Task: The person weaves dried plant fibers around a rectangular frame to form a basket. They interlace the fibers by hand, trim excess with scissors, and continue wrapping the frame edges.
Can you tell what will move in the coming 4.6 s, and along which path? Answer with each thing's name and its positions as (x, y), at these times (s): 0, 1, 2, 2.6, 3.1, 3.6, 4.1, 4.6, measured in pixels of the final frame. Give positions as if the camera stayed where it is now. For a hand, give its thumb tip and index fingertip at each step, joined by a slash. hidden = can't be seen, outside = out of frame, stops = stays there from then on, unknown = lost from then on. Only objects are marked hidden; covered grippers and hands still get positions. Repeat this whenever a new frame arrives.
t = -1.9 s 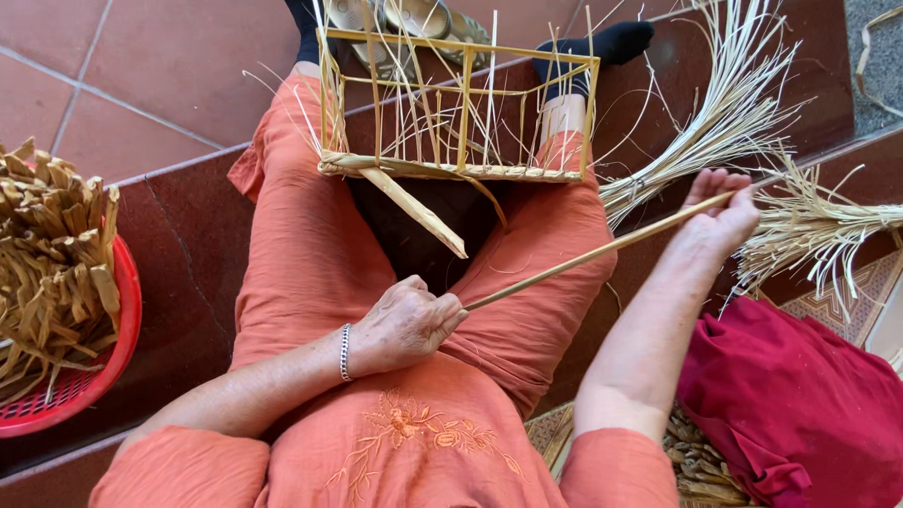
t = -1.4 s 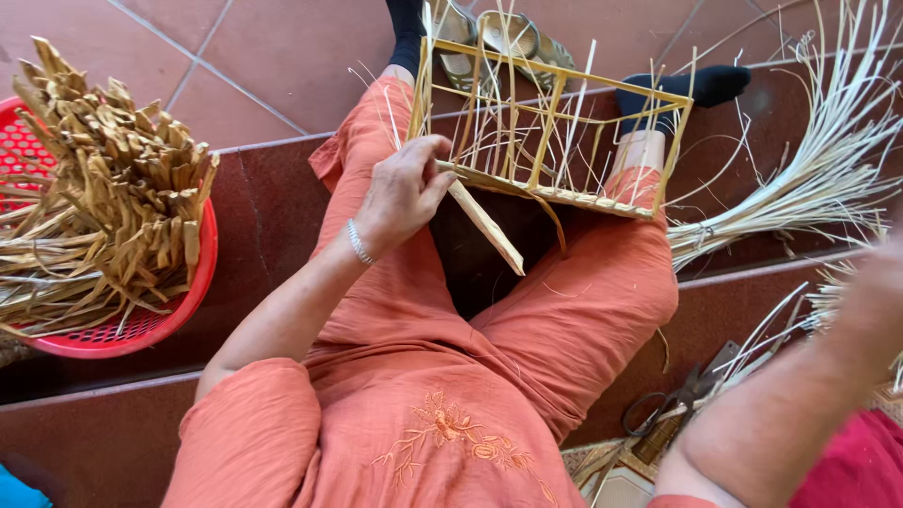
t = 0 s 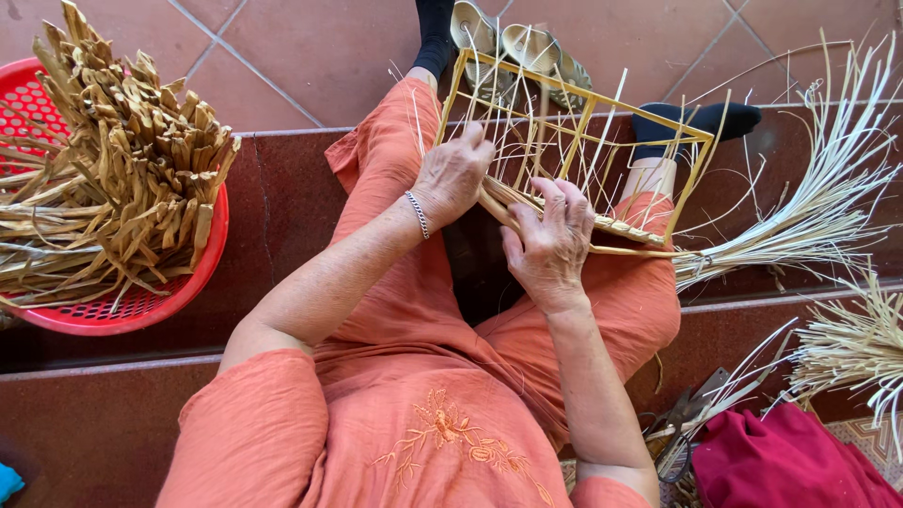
long dried fiber strand: (610, 251) (617, 256) (620, 265) (630, 270) (683, 270) (630, 253) (619, 268) (639, 275)
left hand: (481, 165)/(489, 147) (478, 177)/(492, 166) (502, 173)/(495, 162) (505, 178)/(515, 170) (516, 233)/(501, 211) (503, 207)/(509, 198) (523, 179)/(524, 129) (518, 188)/(532, 181)
right hand: (507, 225)/(517, 211) (507, 192)/(511, 162) (518, 196)/(528, 200) (530, 249)/(552, 218) (559, 206)/(570, 209) (527, 199)/(548, 200) (528, 224)/(551, 213) (546, 228)/(559, 214)

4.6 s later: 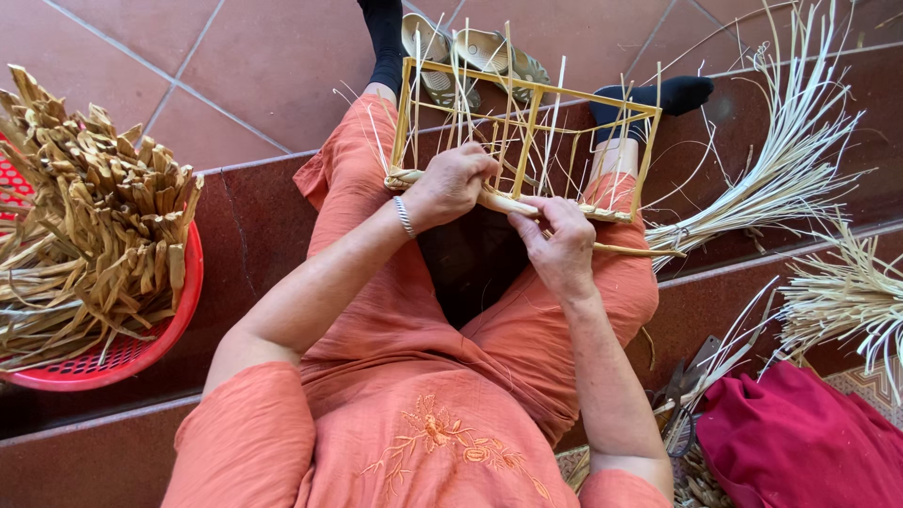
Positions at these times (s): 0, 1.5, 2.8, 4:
rectangular yellow basket frame with woven base: (522, 144) (524, 149) (514, 123) (482, 120)
long dried fiber strand: (610, 248) (599, 254) (592, 243) (548, 254)
left hand: (483, 182)/(495, 173) (496, 193)/(491, 185) (254, 149)/(261, 144) (291, 224)/(268, 220)
right hand: (512, 216)/(523, 200) (503, 191)/(522, 199) (503, 209)/(512, 179) (455, 210)/(457, 181)

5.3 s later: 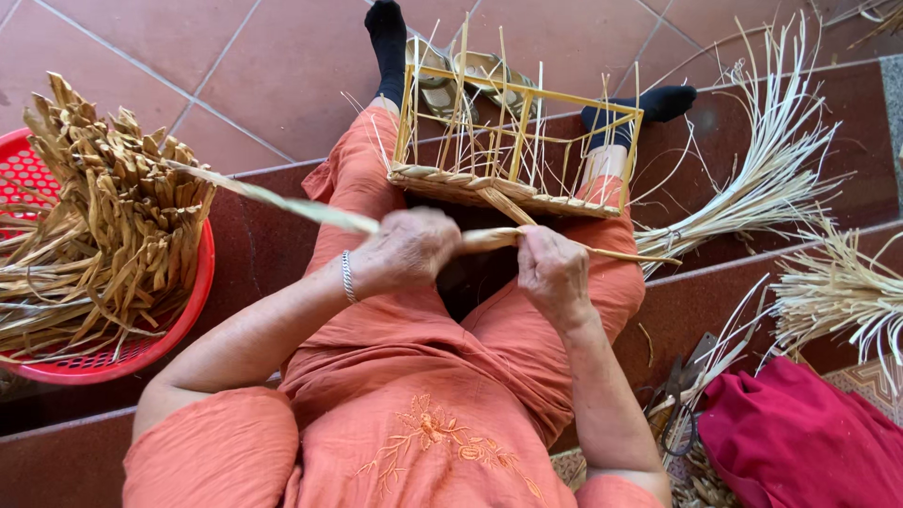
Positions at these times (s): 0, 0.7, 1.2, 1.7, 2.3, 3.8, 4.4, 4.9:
long dried fiber strand: (346, 220) (363, 263) (386, 286) (376, 290) (406, 230) (398, 275) (465, 248) (509, 258)
left hand: (457, 245)/(456, 243) (468, 259)/(463, 253) (491, 283)/(499, 257) (490, 264)/(492, 258) (474, 254)/(485, 240) (488, 276)/(491, 260) (459, 250)/(459, 240) (523, 277)/(535, 252)
right hand: (515, 235)/(512, 236) (506, 247)/(506, 242) (501, 268)/(503, 266) (500, 268)/(501, 273) (535, 266)/(539, 234) (498, 265)/(501, 260) (551, 270)/(556, 252) (593, 268)/(608, 243)

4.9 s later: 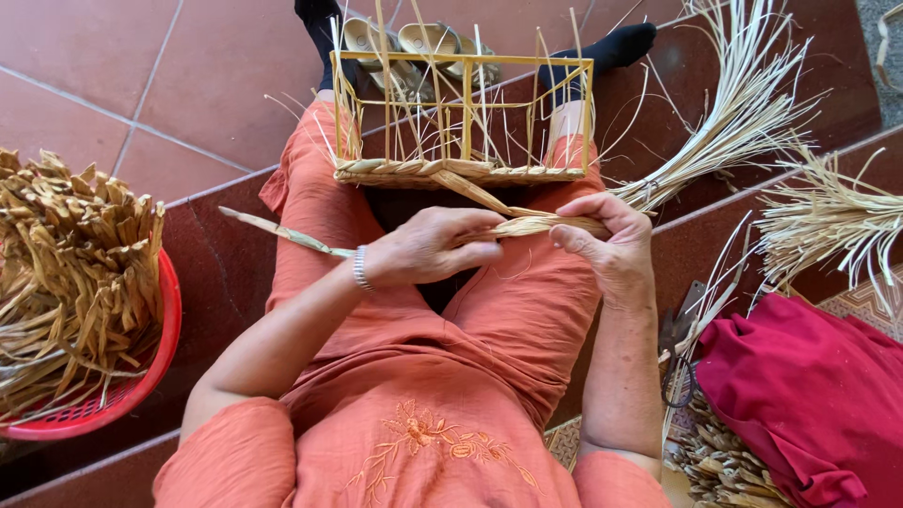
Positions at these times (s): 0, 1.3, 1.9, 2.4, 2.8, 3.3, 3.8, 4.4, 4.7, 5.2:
long dried fiber strand: (511, 212) (511, 212) (511, 212) (511, 212) (511, 212) (511, 212) (560, 192) (651, 112) (496, 30) (469, 41)
long dried fiber strand: (473, 233) (622, 237) (676, 280) (748, 312) (578, 194) (578, 165) (581, 173) (628, 195) stops
left hand: (488, 250)/(498, 222) (575, 266)/(559, 292) (518, 336)/(496, 353) (434, 175)/(428, 145) (435, 168)/(433, 164) (439, 179)/(437, 173) (447, 149)/(447, 119) (463, 175)/(470, 161) (452, 141)/(446, 135) (459, 140)/(448, 125)
right hand: (560, 228)/(571, 200) (690, 173)/(678, 178) (871, 205)/(863, 203) (786, 121)/(784, 117) (467, 164)/(475, 161) (450, 164)/(471, 165) (473, 198)/(494, 188) (543, 126)/(539, 127) (501, 133)/(494, 136) (491, 136)/(487, 140)

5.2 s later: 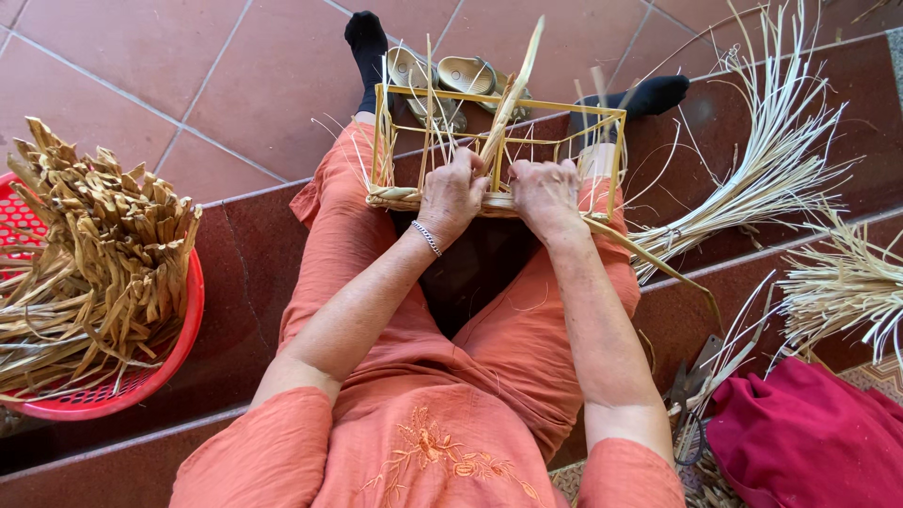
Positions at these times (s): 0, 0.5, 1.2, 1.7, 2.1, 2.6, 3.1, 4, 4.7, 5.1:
rectangular yellow basket frame with woven base: (497, 155) (497, 155) (500, 161) (498, 161) (498, 158) (498, 159) (498, 160) (496, 175) (497, 209) (505, 184)
long dried fiber strand: (511, 99) (495, 95) (485, 132) (488, 140) (483, 130) (516, 179) (628, 251) (594, 270) stops
long dried fiber strand: (649, 257) (649, 257) (629, 261) (611, 253) (602, 250) stops
black metal scissors: (677, 398) (677, 398) (677, 398) (677, 398) (677, 398) (677, 398) (677, 398) (677, 398) (660, 432) (663, 418)
left hand: (487, 177)/(479, 162) (504, 216)/(485, 198) (480, 215)/(485, 208) (476, 212)/(483, 209) (477, 211)/(487, 203) (474, 211)/(487, 195) (509, 192)/(500, 192) (518, 250)/(502, 253) (471, 262)/(478, 260) (487, 245)/(488, 239)
right hand: (518, 175)/(514, 179) (497, 155)/(483, 143) (507, 219)/(520, 220) (518, 207)/(520, 215) (508, 190)/(511, 191) (513, 244)/(522, 228) (626, 239)/(612, 225) (518, 271)/(515, 268) (630, 439)/(658, 438) (657, 439)/(672, 437)

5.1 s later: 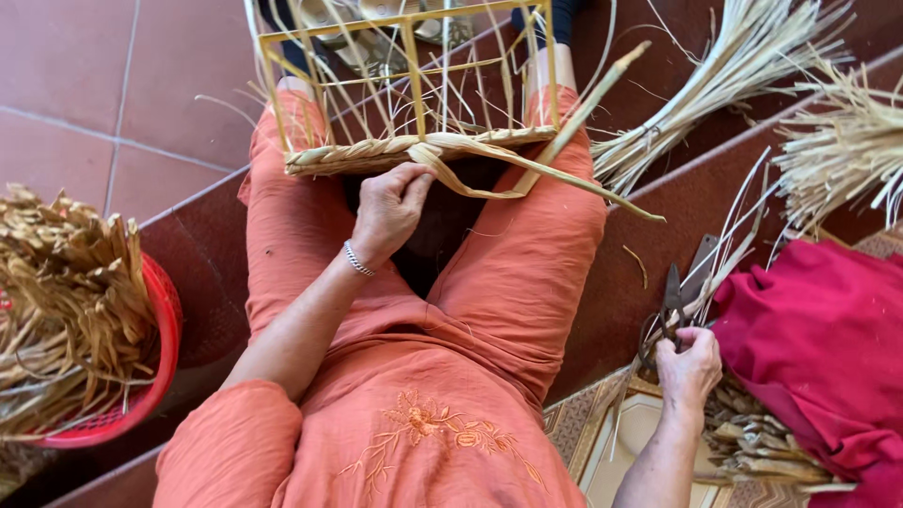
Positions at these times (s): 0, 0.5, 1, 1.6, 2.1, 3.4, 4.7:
rectangular yellow basket frame with woven base: (416, 92) (411, 81) (407, 75) stops
black metal scissors: (670, 319) (649, 310) (460, 211) (460, 215) (473, 207) (636, 300) (658, 251)
left hand: (429, 173)/(430, 166) (425, 157)/(427, 149) (428, 153)/(430, 145) (425, 160)/(426, 152) (424, 180)/(428, 177) (597, 39)/(592, 29) (674, 15)/outside
right hand: (671, 341)/(685, 337) (667, 340)/(661, 273) (495, 196)/(440, 207) (494, 207)/(443, 207) (495, 200)/(454, 201) (610, 307)/(643, 290) (621, 251)/(667, 239)

